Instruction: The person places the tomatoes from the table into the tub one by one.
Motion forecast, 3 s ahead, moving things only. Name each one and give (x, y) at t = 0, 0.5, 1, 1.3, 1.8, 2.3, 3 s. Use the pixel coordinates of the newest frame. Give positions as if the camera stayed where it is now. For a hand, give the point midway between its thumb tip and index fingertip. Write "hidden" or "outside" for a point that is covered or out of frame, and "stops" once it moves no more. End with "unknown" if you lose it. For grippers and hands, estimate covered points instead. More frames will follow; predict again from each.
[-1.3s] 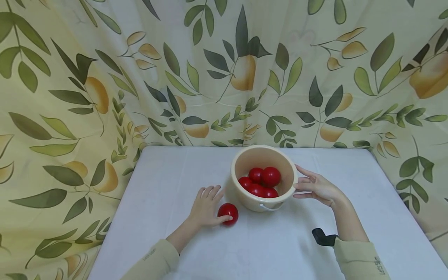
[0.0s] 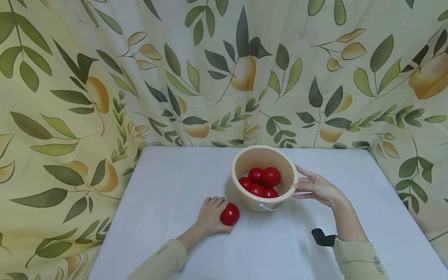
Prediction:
red tomato: (230, 215) (219, 188) (233, 158) (251, 160) (262, 168) (258, 171) (255, 174)
left hand: (239, 213) (228, 188) (241, 158) (260, 160) (271, 168) (266, 171) (262, 172)

